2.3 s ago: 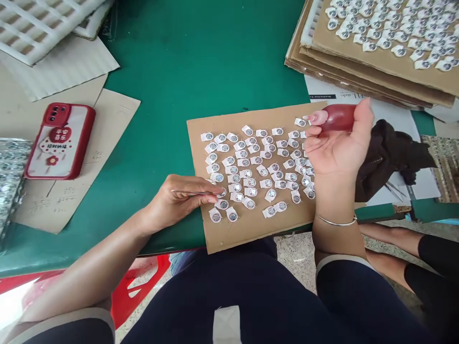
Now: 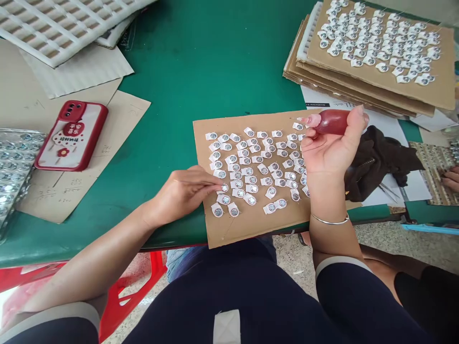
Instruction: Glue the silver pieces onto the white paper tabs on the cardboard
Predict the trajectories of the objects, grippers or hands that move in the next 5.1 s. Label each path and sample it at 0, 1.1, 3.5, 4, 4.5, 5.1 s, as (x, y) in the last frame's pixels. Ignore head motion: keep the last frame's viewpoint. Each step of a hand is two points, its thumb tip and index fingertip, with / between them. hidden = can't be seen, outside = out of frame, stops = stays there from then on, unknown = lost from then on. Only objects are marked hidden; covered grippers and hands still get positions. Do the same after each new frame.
metal tweezers: (201, 184) (139, 126) (149, 149) (151, 148) (150, 135) (154, 128)
red glue squeeze bottle: (332, 121) (329, 124) hidden hidden (295, 111) (328, 119)
left hand: (218, 190)/(226, 189) (151, 120)/(168, 134) (149, 134)/(176, 155) (151, 135)/(178, 155) (165, 136)/(177, 149) (171, 128)/(179, 140)
right hand: (364, 107)/(332, 119) (350, 112)/(327, 116) unknown

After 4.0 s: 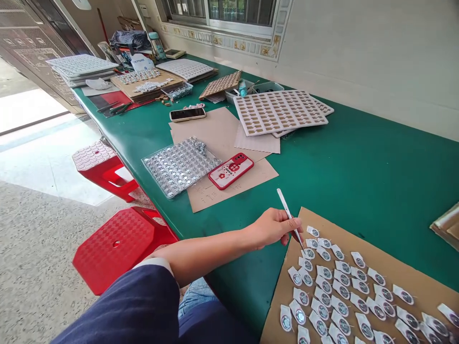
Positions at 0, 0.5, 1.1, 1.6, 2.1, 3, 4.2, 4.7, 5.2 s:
metal tweezers: (290, 218) (295, 209) (295, 202) (367, 235) outside outside outside outside outside
left hand: (308, 220)/(301, 234) (310, 221)/(304, 230) (303, 207)/(303, 218) unknown

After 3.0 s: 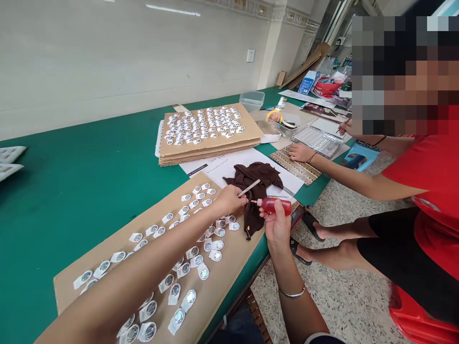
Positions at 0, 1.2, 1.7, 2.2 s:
metal tweezers: (246, 190) (246, 183) (247, 184) (255, 189)
left hand: (247, 201)/(244, 205) (250, 190)/(246, 194) (251, 194)/(246, 194) (253, 195)/(249, 193)
right hand: (278, 200)/(273, 200) (265, 206)/(271, 197) (266, 206)/(272, 197) (269, 205)/(274, 198)

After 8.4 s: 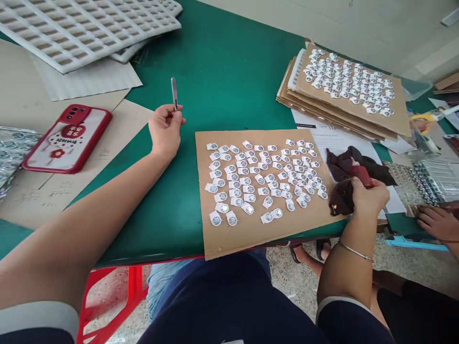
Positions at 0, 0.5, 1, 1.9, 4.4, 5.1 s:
metal tweezers: (175, 100) (161, 107) (188, 153) (209, 216) (219, 225) (215, 219)
red glue squeeze bottle: hidden (438, 148) (332, 85) (258, 141) (250, 158) (242, 151)
left hand: (185, 108)/(180, 110) (167, 107)/(161, 123) (205, 155)/(204, 153) (212, 207)/(221, 197) (217, 218)/(217, 216) (212, 204)/(221, 199)

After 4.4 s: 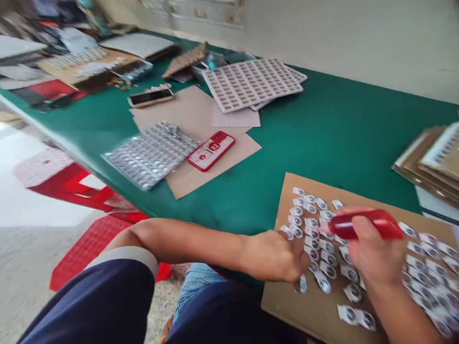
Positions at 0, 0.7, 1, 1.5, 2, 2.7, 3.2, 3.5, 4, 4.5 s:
red glue squeeze bottle: (364, 226) (359, 215) (349, 215) (336, 217) (336, 218) (336, 217) (337, 217) (337, 217) (339, 216) (342, 215)
left hand: (298, 264)/(295, 261) (299, 247)/(308, 247) (297, 250)/(306, 247) (297, 253)/(306, 248) (298, 252)/(307, 247) (297, 251)/(307, 248) (296, 251)/(307, 248) (295, 251)/(305, 248) (296, 251)/(305, 248) (299, 248)/(303, 248)
right hand: (349, 215)/(348, 216) (351, 208)/(343, 209) (334, 209)/(335, 211) (318, 215)/(321, 212) (318, 214)/(323, 214) (318, 214)/(322, 215) (318, 212)/(322, 213) (318, 211)/(322, 212) (320, 211)/(324, 212) (323, 209)/(328, 212)

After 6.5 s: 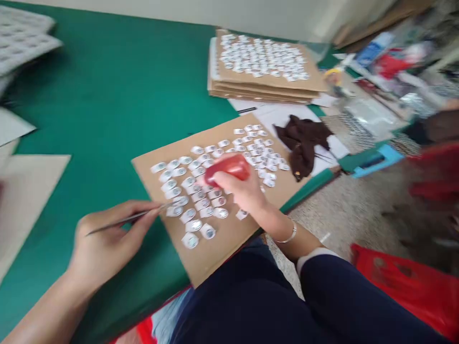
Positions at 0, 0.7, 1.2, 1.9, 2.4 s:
metal tweezers: (128, 220) (140, 220) stops
red glue squeeze bottle: (227, 171) (206, 193) (204, 193) stops
left hand: (154, 218)/(157, 208) (158, 216)/(164, 214) stops
right hand: (209, 177)/(213, 171) (193, 200)/(199, 188) (190, 200)/(197, 188) stops

